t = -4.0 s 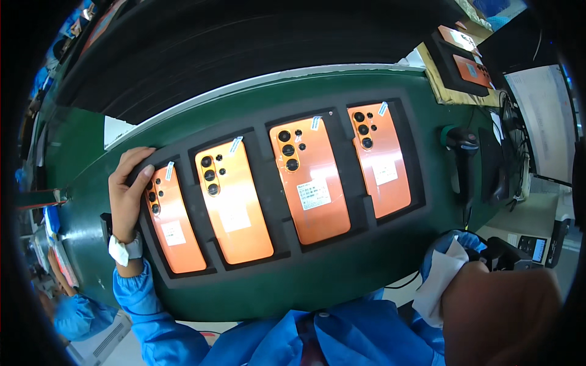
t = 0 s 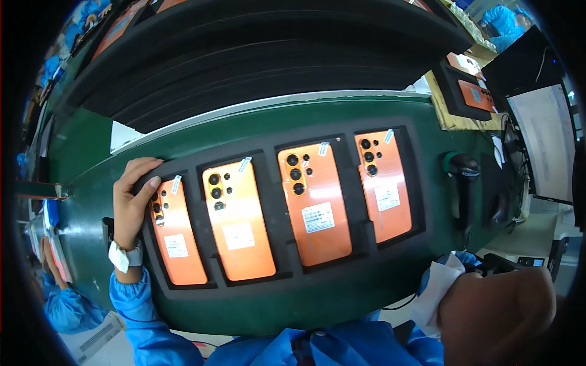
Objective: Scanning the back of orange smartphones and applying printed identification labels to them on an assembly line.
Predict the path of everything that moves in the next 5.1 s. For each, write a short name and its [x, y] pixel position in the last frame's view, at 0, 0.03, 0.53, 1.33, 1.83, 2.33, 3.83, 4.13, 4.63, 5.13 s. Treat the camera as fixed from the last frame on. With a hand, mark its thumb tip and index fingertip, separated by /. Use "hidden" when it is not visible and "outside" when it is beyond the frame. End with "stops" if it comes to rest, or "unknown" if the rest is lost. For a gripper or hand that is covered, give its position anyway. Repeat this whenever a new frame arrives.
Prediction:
printed label strip: hidden hidden hidden [502, 286] [502, 286] [498, 287] [345, 249] [352, 248] [352, 251] [360, 248]
left hand: [156, 182]/[158, 167] [156, 182]/[158, 166] [153, 186]/[155, 170] [178, 168]/[179, 156] [183, 168]/[186, 150] [176, 162]/[185, 149] [324, 245]/[335, 204] [361, 234]/[348, 225] [362, 238]/[352, 230] [367, 234]/[355, 226]

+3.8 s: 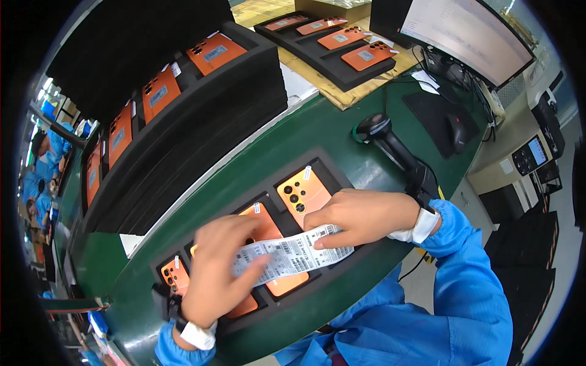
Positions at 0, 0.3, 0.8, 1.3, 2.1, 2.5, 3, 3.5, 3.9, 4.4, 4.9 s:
orange smartphone: [309, 197] [309, 197] [309, 197] [309, 197] [309, 197] [303, 193] [298, 215] [308, 219] [309, 196] [280, 183] [280, 183]
printed label strip: [291, 254] [297, 251] [300, 254] [305, 248] [305, 263] [329, 262] [319, 277] [319, 277] [267, 282] [262, 265] [265, 271]
white barcode label: hidden hidden hidden hidden [357, 193] [354, 169] [309, 186] [313, 187] hidden hidden hidden
left hand: [263, 257]/[255, 227] [294, 238]/[288, 236] [297, 240]/[291, 238] [299, 236]/[293, 234] [305, 242]/[300, 240] [345, 239]/[344, 234] [319, 267]/[317, 263] [314, 273]/[314, 265] [262, 269]/[248, 271] [253, 263]/[248, 257] [265, 261]/[262, 257]
right hand: [321, 248]/[318, 235] [315, 238]/[312, 228] [311, 229]/[317, 226] [316, 228]/[318, 227] [359, 183]/[357, 179] [366, 170]/[360, 158] [337, 197]/[326, 177] [328, 214]/[314, 185] [340, 259]/[311, 206] [293, 243]/[295, 232] [275, 244]/[281, 239]

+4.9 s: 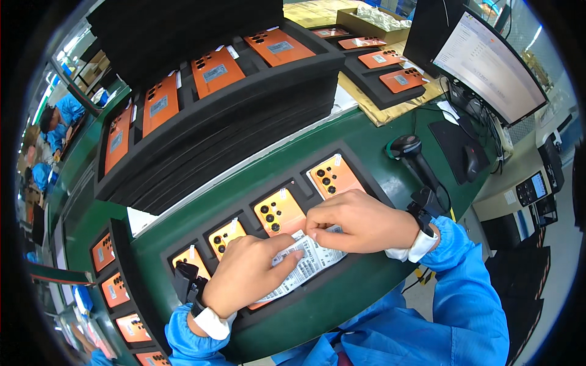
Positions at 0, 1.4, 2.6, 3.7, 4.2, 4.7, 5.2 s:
orange smartphone: [282, 216] [273, 218] [296, 241] stops
orange smartphone: [229, 240] [229, 240] [229, 240] [229, 240] [225, 242] [215, 255] [228, 263]
printed label strip: [298, 264] [307, 281] [287, 267] [290, 302] [270, 289] [253, 302] [255, 303]
white barcode label: hidden hidden hidden [326, 199] [274, 224] [247, 238] hidden
left hand: [301, 254]/[294, 251] [304, 280]/[304, 274] [292, 259]/[293, 245] [283, 304]/[280, 299] [266, 290]/[269, 277] [252, 303]/[253, 289] [256, 307]/[254, 293]
right hand: [316, 238]/[319, 234] [318, 211]/[313, 188] [297, 246]/[300, 240] [327, 190]/[323, 179] [290, 220]/[277, 208] [278, 250]/[258, 232] [266, 267]/[250, 246]

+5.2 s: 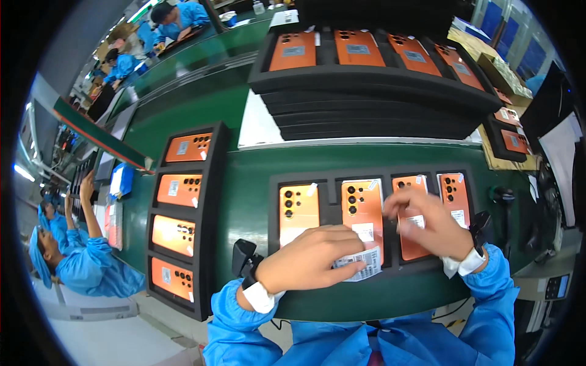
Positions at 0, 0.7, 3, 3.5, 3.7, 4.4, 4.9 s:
black foam tray of phones: [385, 224] [385, 224] [385, 224] [390, 218] [398, 227] [400, 45] [390, 43]
orange smartphone: [455, 199] [455, 199] [455, 199] [455, 199] [467, 216] [470, 60] [463, 60]
orange smartphone: [412, 220] [412, 220] [412, 220] [412, 220] [425, 226] [425, 46] [416, 45]
orange smartphone: [363, 215] [375, 211] [375, 211] [375, 211] [377, 234] [364, 37] [354, 37]
orange smartphone: [299, 215] [302, 228] [296, 215] [297, 226] [296, 235] [294, 39] [289, 39]
printed label strip: [360, 264] [348, 200] [312, 202] hidden hidden hidden hidden
left hand: [360, 267]/[363, 254] [278, 217]/[291, 210] [304, 260]/[298, 258] [271, 256]/[262, 235] [271, 266]/[263, 243] [243, 52]/[249, 53] [236, 60]/[253, 56]
right hand: [393, 234]/[385, 210] [374, 208]/[361, 196] [324, 231]/[317, 200] [478, 236]/[479, 220] [485, 245]/[487, 219] [504, 82]/[493, 74] [495, 86]/[484, 74]

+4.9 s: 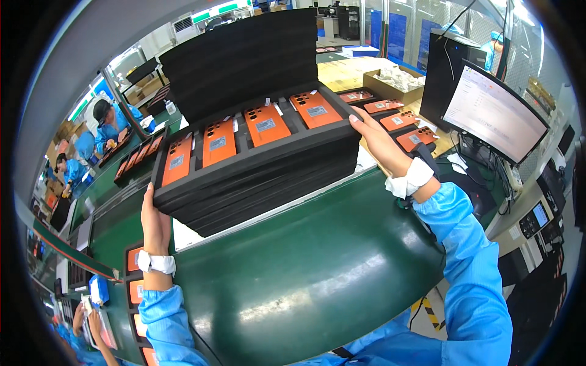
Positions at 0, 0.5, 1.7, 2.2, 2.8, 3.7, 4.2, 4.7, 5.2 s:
black barcode scanner: [406, 203] [406, 203] [406, 203] [406, 203] [406, 203] [384, 247] [323, 270] [271, 286] [432, 192]
black foam tray of phones: [136, 309] [136, 309] [211, 310] [313, 270] [291, 267] [321, 256] stops
left hand: [150, 185]/[161, 177] [147, 210]/[152, 199] [127, 317]/[130, 311] [192, 313]/[203, 297] [188, 294]/[196, 276] [221, 245]/[228, 239] [226, 247]/[233, 241] [227, 245]/[234, 239] [220, 247]/[225, 245]
right hand: [351, 115]/[346, 106] [358, 145]/[349, 114] [377, 333]/[352, 327] [404, 240]/[399, 220] [424, 221]/[433, 192] [402, 273]/[394, 222] [351, 290]/[331, 240] [302, 305]/[272, 261] [431, 219]/[436, 178]

